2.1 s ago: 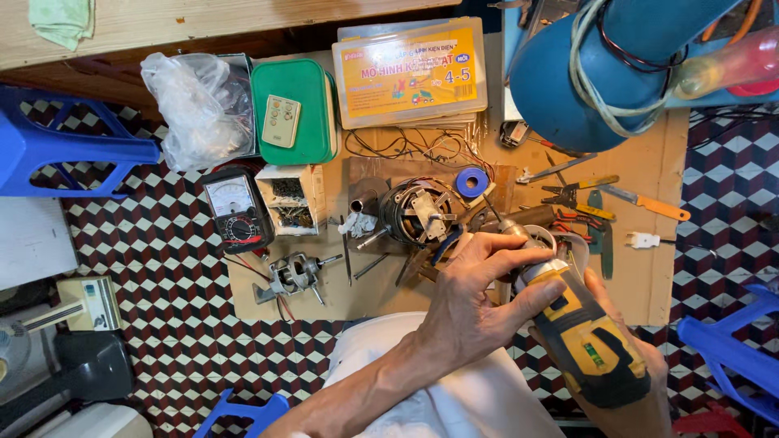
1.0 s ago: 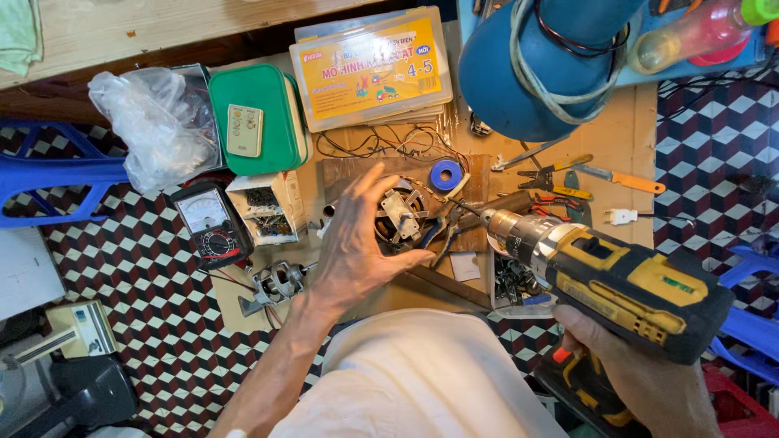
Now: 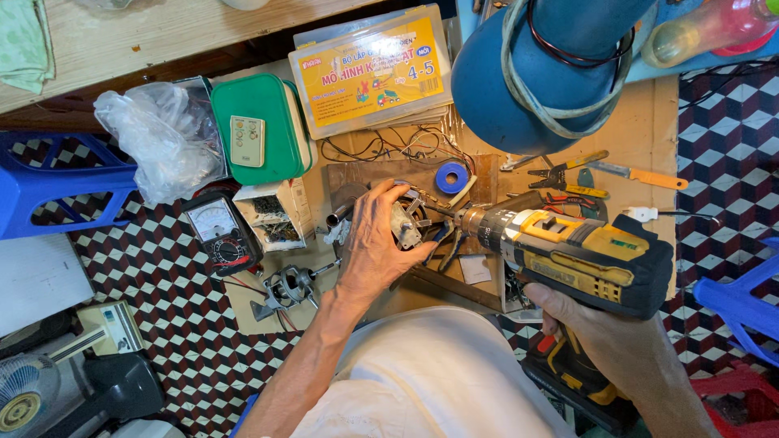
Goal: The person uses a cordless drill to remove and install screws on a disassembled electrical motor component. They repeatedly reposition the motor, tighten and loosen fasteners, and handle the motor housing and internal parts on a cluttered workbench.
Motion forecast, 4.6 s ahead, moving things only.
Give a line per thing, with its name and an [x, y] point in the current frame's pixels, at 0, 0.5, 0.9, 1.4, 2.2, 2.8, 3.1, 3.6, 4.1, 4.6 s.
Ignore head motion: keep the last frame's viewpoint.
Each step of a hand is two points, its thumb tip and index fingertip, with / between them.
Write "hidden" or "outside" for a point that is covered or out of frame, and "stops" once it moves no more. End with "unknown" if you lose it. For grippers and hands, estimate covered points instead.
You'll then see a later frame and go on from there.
yellow and black cordless drill: [570, 255] [569, 256] [553, 253] [520, 219] [523, 216] [520, 223] [521, 225] [514, 221] [512, 212] [513, 208]
left hand: [430, 246]/[402, 186] [430, 246]/[403, 186] [427, 243]/[404, 187] [432, 241]/[404, 190] [431, 240]/[402, 191] [432, 247]/[406, 190] [428, 227]/[413, 190] [433, 218]/[417, 196] [430, 211]/[416, 198] [430, 210]/[415, 197]
right hand: [534, 290]/[537, 290] [535, 288]/[535, 278] [516, 289]/[523, 270] [488, 264]/[481, 224] [492, 265]/[492, 226] [484, 268]/[475, 221] [483, 271]/[483, 232] [479, 271]/[473, 224] [485, 268]/[482, 224] [477, 266]/[479, 224]

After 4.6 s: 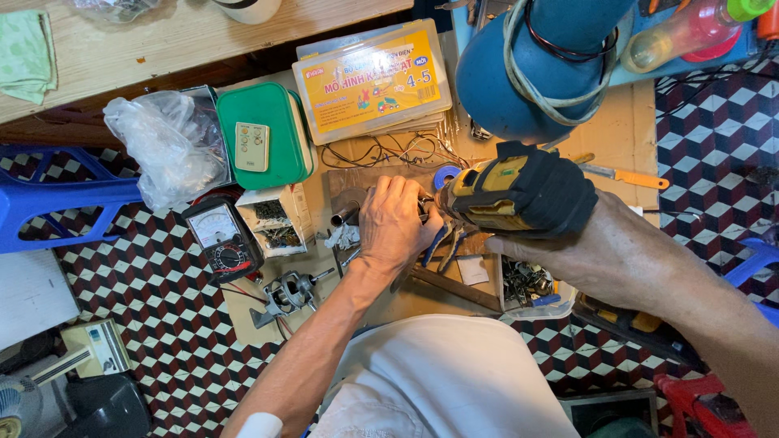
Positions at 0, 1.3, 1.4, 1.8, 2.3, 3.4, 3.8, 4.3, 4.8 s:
yellow and black cordless drill: [516, 197] [540, 185] [542, 185] [544, 180] [546, 180] [625, 298] [547, 357] [535, 397] [577, 342]
round black electric motor with metal bracket: [407, 215] [407, 209] [408, 209] [408, 209] [410, 209] [402, 200] stops
left hand: [434, 210]/[420, 198] [435, 206]/[418, 197] [435, 205]/[418, 198] [436, 205]/[416, 197] [436, 203]/[417, 198] [377, 244]/[370, 239] [319, 255]/[311, 250] outside/[514, 376] [581, 436]/[577, 336]
right hand: [486, 251]/[484, 215] [499, 238]/[497, 224] [498, 236]/[500, 216] [502, 231]/[510, 213] [502, 231]/[511, 216] [580, 346]/[586, 317] [514, 379]/[524, 352] [501, 383]/[517, 361] [548, 340]/[588, 302]

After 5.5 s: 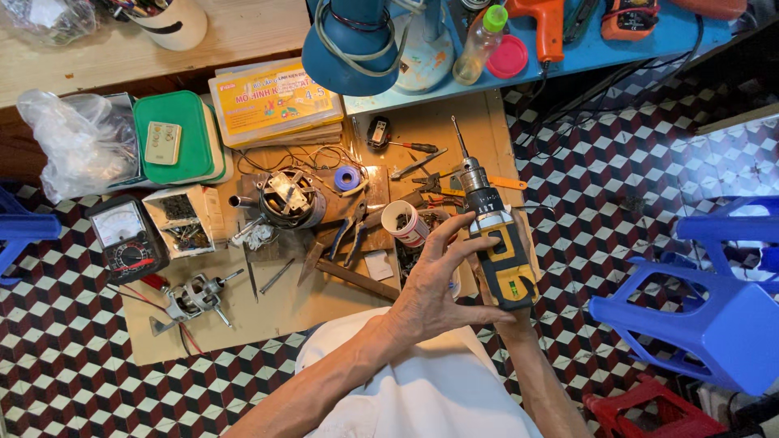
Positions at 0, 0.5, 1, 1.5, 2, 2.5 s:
yellow and black cordless drill: [500, 249] [526, 202] [493, 159] [461, 155] stops
left hand: [502, 321]/[486, 241] [334, 268]/[318, 253] [317, 327]/[304, 320] [295, 278]/[265, 261] [301, 232]/[251, 183] [298, 234]/[252, 185]
right hand: [473, 260]/[511, 217] [500, 209]/[502, 197] [489, 155]/[477, 165] [417, 190]/[431, 162] [301, 224]/[265, 172] [307, 220]/[270, 172]

